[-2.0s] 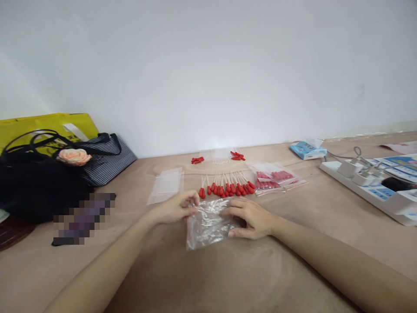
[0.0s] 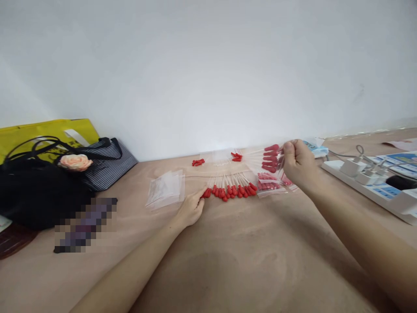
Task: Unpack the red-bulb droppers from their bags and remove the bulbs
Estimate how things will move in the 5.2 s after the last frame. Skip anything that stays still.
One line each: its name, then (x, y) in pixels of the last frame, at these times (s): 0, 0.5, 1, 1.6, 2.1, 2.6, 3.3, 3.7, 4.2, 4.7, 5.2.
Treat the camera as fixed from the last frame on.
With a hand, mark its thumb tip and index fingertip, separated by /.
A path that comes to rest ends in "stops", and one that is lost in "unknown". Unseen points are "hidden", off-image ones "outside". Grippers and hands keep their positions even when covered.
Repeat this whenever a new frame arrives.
clear zip bag of droppers: (264, 160) (214, 237) (209, 245) (209, 245) (208, 245) (208, 245) (208, 237) (211, 231) stops
bunch of red-bulb droppers: hidden hidden hidden hidden hidden hidden hidden hidden hidden (226, 225) (235, 208)
left hand: (203, 199)/(212, 189) (206, 197)/(211, 195) (228, 229)/(239, 223) (226, 223)/(233, 229) (222, 220)/(228, 228) (224, 223)/(226, 229) (216, 259)/(218, 215) (218, 251)/(217, 211) (220, 247)/(218, 207) (220, 248)/(219, 209) (218, 246)/(217, 211)
right hand: (283, 146)/(279, 152) (223, 206)/(228, 213) (236, 231)/(228, 207) (234, 231)/(229, 209) (234, 232)/(233, 235) (231, 232)/(235, 234) (234, 231)/(227, 235) (226, 228)/(222, 224) (226, 238)/(223, 228) (224, 239)/(225, 231) (241, 214)/(239, 204)

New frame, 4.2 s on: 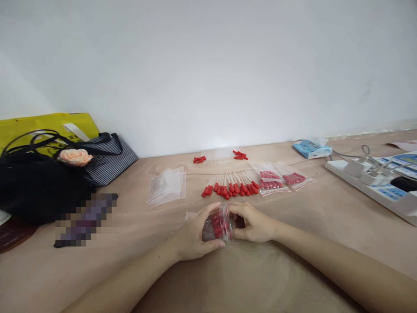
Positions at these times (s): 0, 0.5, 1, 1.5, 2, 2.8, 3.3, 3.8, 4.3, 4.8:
bunch of red-bulb droppers: hidden (229, 223) (238, 206) (241, 181) (195, 186) (198, 188) (203, 189) stops
bunch of red-bulb droppers: hidden hidden hidden (217, 228) (217, 228) (217, 228) (217, 228) (217, 228) (221, 227) (225, 224)
left hand: (222, 245)/(221, 205) (222, 246)/(221, 207) (221, 243)/(219, 208) (219, 202)/(222, 203) (203, 183)/(198, 181) (205, 190)/(199, 187) (203, 193)/(199, 192) (216, 238)/(220, 215) stops
right hand: (228, 236)/(225, 225) (226, 237)/(227, 229) (243, 212)/(241, 202) (247, 189)/(243, 185) (239, 213)/(235, 213) (237, 224)/(236, 226) (237, 223)/(230, 228) (229, 240)/(231, 224) (229, 241)/(225, 227) (232, 231)/(227, 226)

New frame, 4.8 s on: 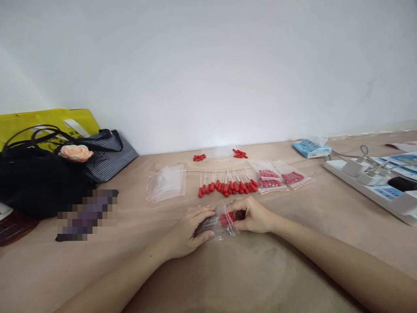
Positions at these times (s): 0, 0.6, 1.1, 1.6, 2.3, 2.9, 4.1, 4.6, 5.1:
clear zip bag of droppers: (212, 223) (213, 222) (210, 225) (210, 225) (210, 225) (210, 225) (161, 184) (163, 185) (159, 189)
clear zip bag of droppers: (266, 171) (266, 171) (266, 171) (266, 171) (266, 171) (266, 171) (266, 171) (266, 164) (218, 223)
bunch of red-bulb droppers: (223, 221) (243, 194) (230, 189) (210, 192) (191, 187) stops
left hand: (213, 234)/(217, 215) (212, 234)/(216, 215) (221, 191)/(226, 196) (217, 185)/(213, 189) (201, 184)/(194, 185) (196, 188)/(193, 189) (158, 194)/(171, 183) (155, 187)/(168, 177) (193, 192)/(197, 191)
right hand: (230, 228)/(225, 222) (246, 199)/(244, 193) (236, 194)/(232, 191) (230, 213)/(218, 199) (235, 209)/(229, 207) (233, 211)/(228, 211) (265, 181)/(262, 176) (280, 160)/(279, 163) (229, 193)/(233, 202)

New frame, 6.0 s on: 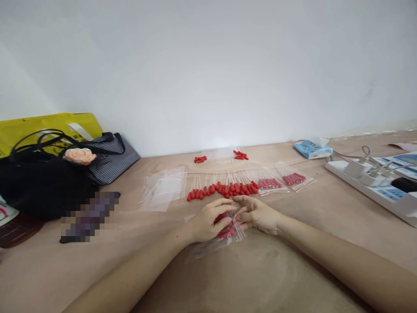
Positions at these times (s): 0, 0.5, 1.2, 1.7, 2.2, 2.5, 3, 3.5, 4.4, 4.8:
clear zip bag of droppers: (214, 235) (212, 234) (212, 234) (210, 233) (210, 233) (210, 233) (209, 234) (210, 225) (216, 217) (216, 216)
left hand: (231, 220)/(239, 212) (230, 217)/(234, 220) (229, 218)/(231, 224) (227, 214)/(232, 217) (226, 213)/(227, 217) (227, 213)/(228, 217) (228, 217)/(225, 221) (223, 209)/(227, 208) (218, 226)/(225, 208) (218, 223)/(224, 206)
right hand: (236, 220)/(232, 200) (234, 221)/(232, 200) (234, 222)/(236, 209) (238, 225)/(229, 225) (236, 224)/(233, 228) (234, 222)/(233, 224) (233, 224)/(236, 226) (233, 214)/(237, 219) (234, 212)/(229, 214) (233, 219)/(224, 206)

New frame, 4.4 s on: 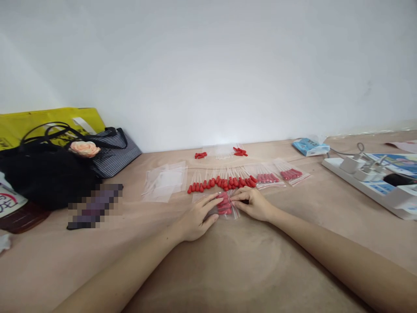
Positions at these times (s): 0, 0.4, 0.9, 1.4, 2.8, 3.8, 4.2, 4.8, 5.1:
bunch of red-bulb droppers: hidden hidden hidden hidden (221, 207) (235, 199) (247, 190) (226, 181) (215, 188)
left hand: (216, 216)/(224, 200) (217, 213)/(223, 198) (218, 214)/(223, 199) (217, 214)/(223, 200) (216, 213)/(221, 198) (217, 214)/(222, 199) (217, 214)/(222, 200) (223, 181)/(230, 187) (219, 181)/(223, 184)
right hand: (232, 204)/(227, 205) (231, 210)/(222, 198) (231, 201)/(222, 196) (231, 202)/(222, 199) (232, 210)/(230, 207) (240, 205)/(241, 199) (254, 190)/(254, 185) (235, 193)/(231, 191) (231, 200)/(221, 196)

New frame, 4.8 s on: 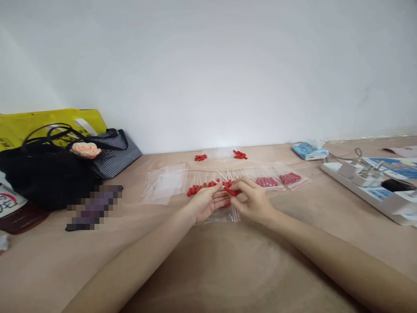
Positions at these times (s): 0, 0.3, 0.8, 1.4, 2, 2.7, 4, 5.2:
clear zip bag of droppers: (215, 214) (215, 214) (212, 210) (214, 210) (215, 211) (215, 211) (217, 212) (160, 188)
bunch of red-bulb droppers: (225, 184) (215, 191) (202, 189) (190, 186) stops
few red-bulb droppers: (219, 203) (219, 203) (219, 203) (219, 203) (221, 204) (230, 208) (216, 183) (216, 182)
right hand: (235, 196)/(230, 194) (230, 203)/(220, 199) (237, 201)/(231, 200) (238, 203)/(233, 203) (230, 209)/(227, 204) (235, 215)/(234, 211) (216, 188)/(212, 186) (251, 200)/(244, 199)

